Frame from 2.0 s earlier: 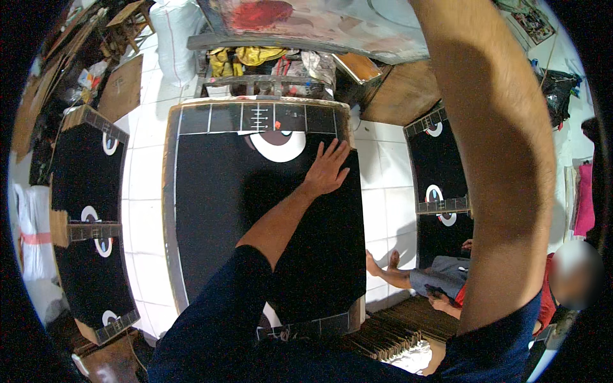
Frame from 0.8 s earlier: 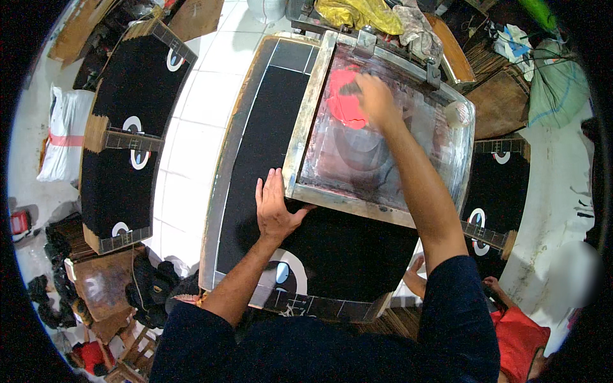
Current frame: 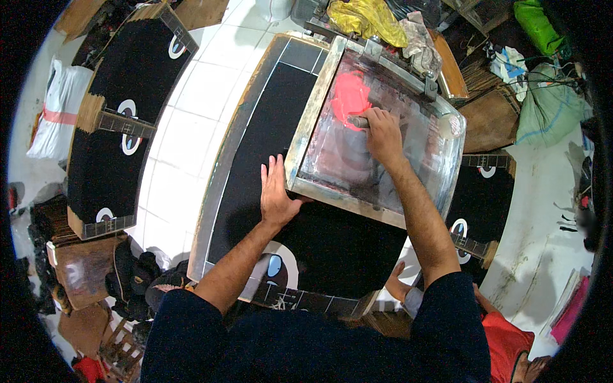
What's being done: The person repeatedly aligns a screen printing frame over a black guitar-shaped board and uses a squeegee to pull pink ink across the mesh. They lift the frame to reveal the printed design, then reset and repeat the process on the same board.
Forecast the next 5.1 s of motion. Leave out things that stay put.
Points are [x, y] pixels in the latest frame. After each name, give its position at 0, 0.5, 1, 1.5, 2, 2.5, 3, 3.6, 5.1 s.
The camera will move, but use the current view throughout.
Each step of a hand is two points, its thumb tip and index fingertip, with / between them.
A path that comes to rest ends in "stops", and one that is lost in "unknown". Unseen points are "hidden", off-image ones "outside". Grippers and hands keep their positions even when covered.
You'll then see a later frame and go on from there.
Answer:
screen printing frame with pink ink: [375, 134] [374, 135] [373, 135] [394, 146] [455, 69] [448, 48] [453, 51] [467, 58] [475, 80]
small squeegee: [362, 122] [364, 104] [365, 130] [396, 165] [519, 39] [528, 31] [526, 21] outside hidden
board with black eye-print fabric: hidden hidden hidden hidden hidden [244, 177] [219, 165] [247, 203] [319, 186]
left hand: [309, 196]/[280, 158] [307, 196]/[285, 162] [306, 195]/[285, 163] [330, 187]/[299, 141] [202, 189]/[197, 192] [207, 257]/[205, 255] [178, 226]/[176, 226] [323, 335]/[323, 328] [210, 257]/[191, 245]
right hand: [370, 124]/[361, 116] [365, 109]/[363, 95] [372, 135]/[366, 121] [397, 176]/[406, 161] [520, 51]/[530, 44] [528, 32]/[540, 35] [526, 22]/[537, 25] outside [528, 28]/[534, 25]

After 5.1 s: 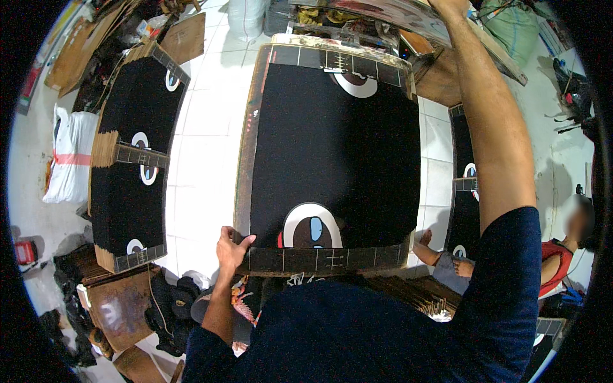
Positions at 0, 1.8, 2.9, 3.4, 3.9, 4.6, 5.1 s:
screen printing frame with pink ink: [412, 19] [387, 92] [367, 95] [365, 92] [364, 94] [366, 91] [394, 46]
small squeegee: hidden [380, 102] [335, 57] [349, 81] [344, 61] [366, 100] [423, 18]
left hand: [253, 237]/[232, 232] [297, 116]/[317, 116] [323, 162]/[297, 132] [324, 155]/[299, 128] [326, 155]/[305, 130] [326, 151]/[310, 128] [321, 79]/[290, 45]
right hand: outside [383, 99]/[385, 88] [342, 62]/[336, 53] [356, 81]/[351, 72] [347, 65]/[341, 53] [376, 108]/[370, 93] [428, 30]/[430, 14]

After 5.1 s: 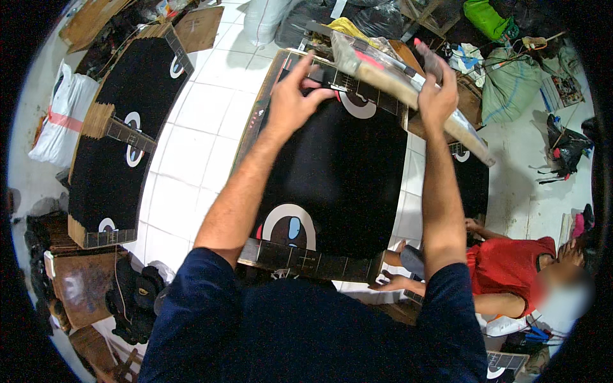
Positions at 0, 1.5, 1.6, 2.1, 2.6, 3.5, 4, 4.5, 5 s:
screen printing frame with pink ink: [397, 81] [404, 50] [402, 49] [409, 47] [408, 45] [428, 70] [444, 81] [417, 56] [408, 91]
small squeegee: [429, 60] [451, 19] [446, 17] [433, 2] [434, 13] hidden hidden hidden [424, 60]
board with black eye-print fabric: hidden [219, 137] [220, 133] [291, 185] [269, 162] [316, 173] [319, 172] [317, 168] [308, 167]
left hand: [325, 99]/[305, 61] [204, 162]/[200, 166] [205, 156]/[201, 160] [389, 268]/[393, 246] [190, 241]/[190, 250] [228, 234]/[209, 229] [233, 230]/[209, 224] [233, 226]/[208, 219] [273, 181]/[245, 165]
right hand: [430, 72]/[437, 59] [450, 22]/[461, 18] [446, 19]/[455, 14] [432, 4]/outside [435, 17]/[442, 9] [440, 29]/[445, 25] [448, 16]/[453, 13] [450, 15]/[456, 14] [424, 69]/[432, 61]

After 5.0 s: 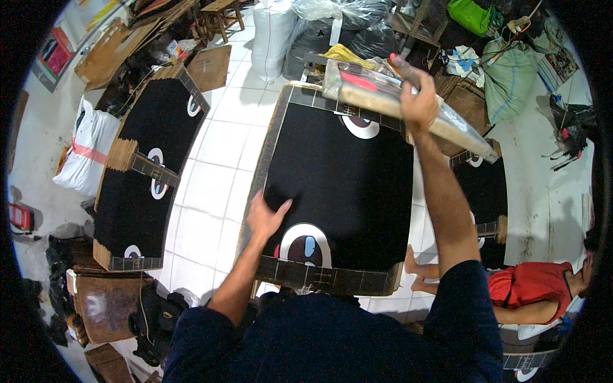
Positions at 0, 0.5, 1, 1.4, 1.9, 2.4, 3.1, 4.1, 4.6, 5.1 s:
screen printing frame with pink ink: [397, 103] [369, 134] [366, 138] [365, 138] [363, 137] [361, 137] [365, 141] hidden hidden hidden
small squeegee: [406, 71] [359, 127] [348, 124] [341, 108] [350, 120] [344, 104] [365, 151] hidden hidden hidden
board with black eye-print fabric: hidden hidden hidden hidden hidden hidden hidden [266, 208] [250, 210] [248, 171]
left hand: [287, 203]/[261, 191] [314, 178]/[296, 179] [323, 197]/[301, 168] [322, 198]/[301, 168] [324, 190]/[303, 164] [325, 192]/[304, 166] [330, 183]/[307, 152] [247, 274]/[241, 270] [228, 270]/[227, 267] [238, 192]/[233, 187]
right hand: [408, 80]/[414, 70] [365, 129]/[362, 119] [352, 123]/[348, 117] [345, 113]/[343, 105] [355, 123]/[351, 115] [347, 109]/[343, 100] [368, 156]/[367, 145] unknown

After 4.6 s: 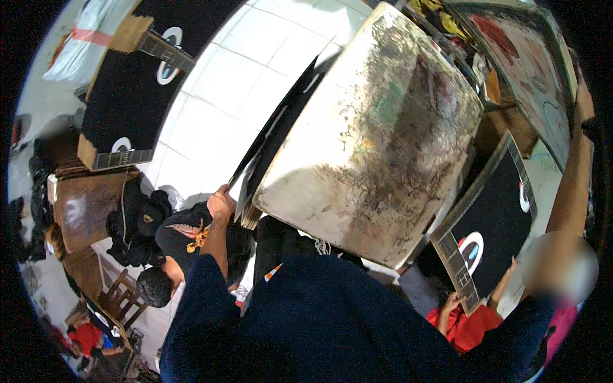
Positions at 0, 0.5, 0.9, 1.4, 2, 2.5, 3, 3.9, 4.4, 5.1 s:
screen printing frame with pink ink: hidden hidden [515, 57] [522, 74] [537, 109] [539, 126] [541, 112] hidden hidden [556, 83]
board with black eye-print fabric: [273, 124] [331, 114] [369, 201] [333, 128] [377, 150] [380, 151] [384, 146] [383, 153] [382, 148] [404, 144]
left hand: [227, 190]/[227, 185] [295, 133]/[290, 124] [407, 278]/[417, 255] [217, 199]/[220, 213] [266, 193]/[244, 186] [266, 193]/[241, 180] [269, 188]/[245, 168] [266, 190]/[243, 170] [264, 189]/[238, 169] [391, 109]/[386, 69]

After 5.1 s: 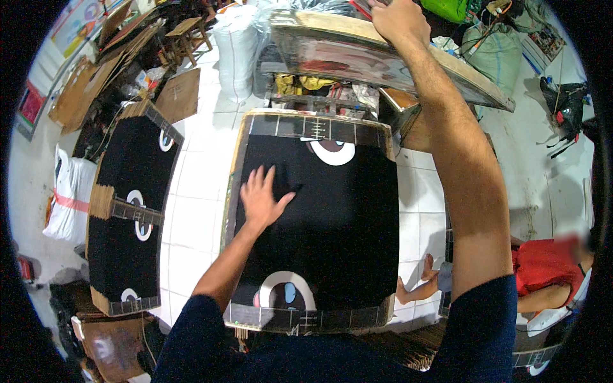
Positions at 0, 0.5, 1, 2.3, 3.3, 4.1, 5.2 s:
screen printing frame with pink ink: [378, 53] [363, 42] hidden [344, 163] [338, 164] [334, 163] [342, 153]
small squeegee: [366, 7] hidden hidden [338, 136] [313, 136] [323, 148] [353, 141]
board with black eye-print fabric: [314, 218] [312, 218] [312, 219] [299, 232] stops
left hand: [290, 197]/[268, 170] [344, 149]/[327, 129] [342, 133]/[324, 123] [297, 236]/[273, 208] [300, 236]/[275, 211] [299, 229]/[276, 207] [305, 186]/[271, 155]

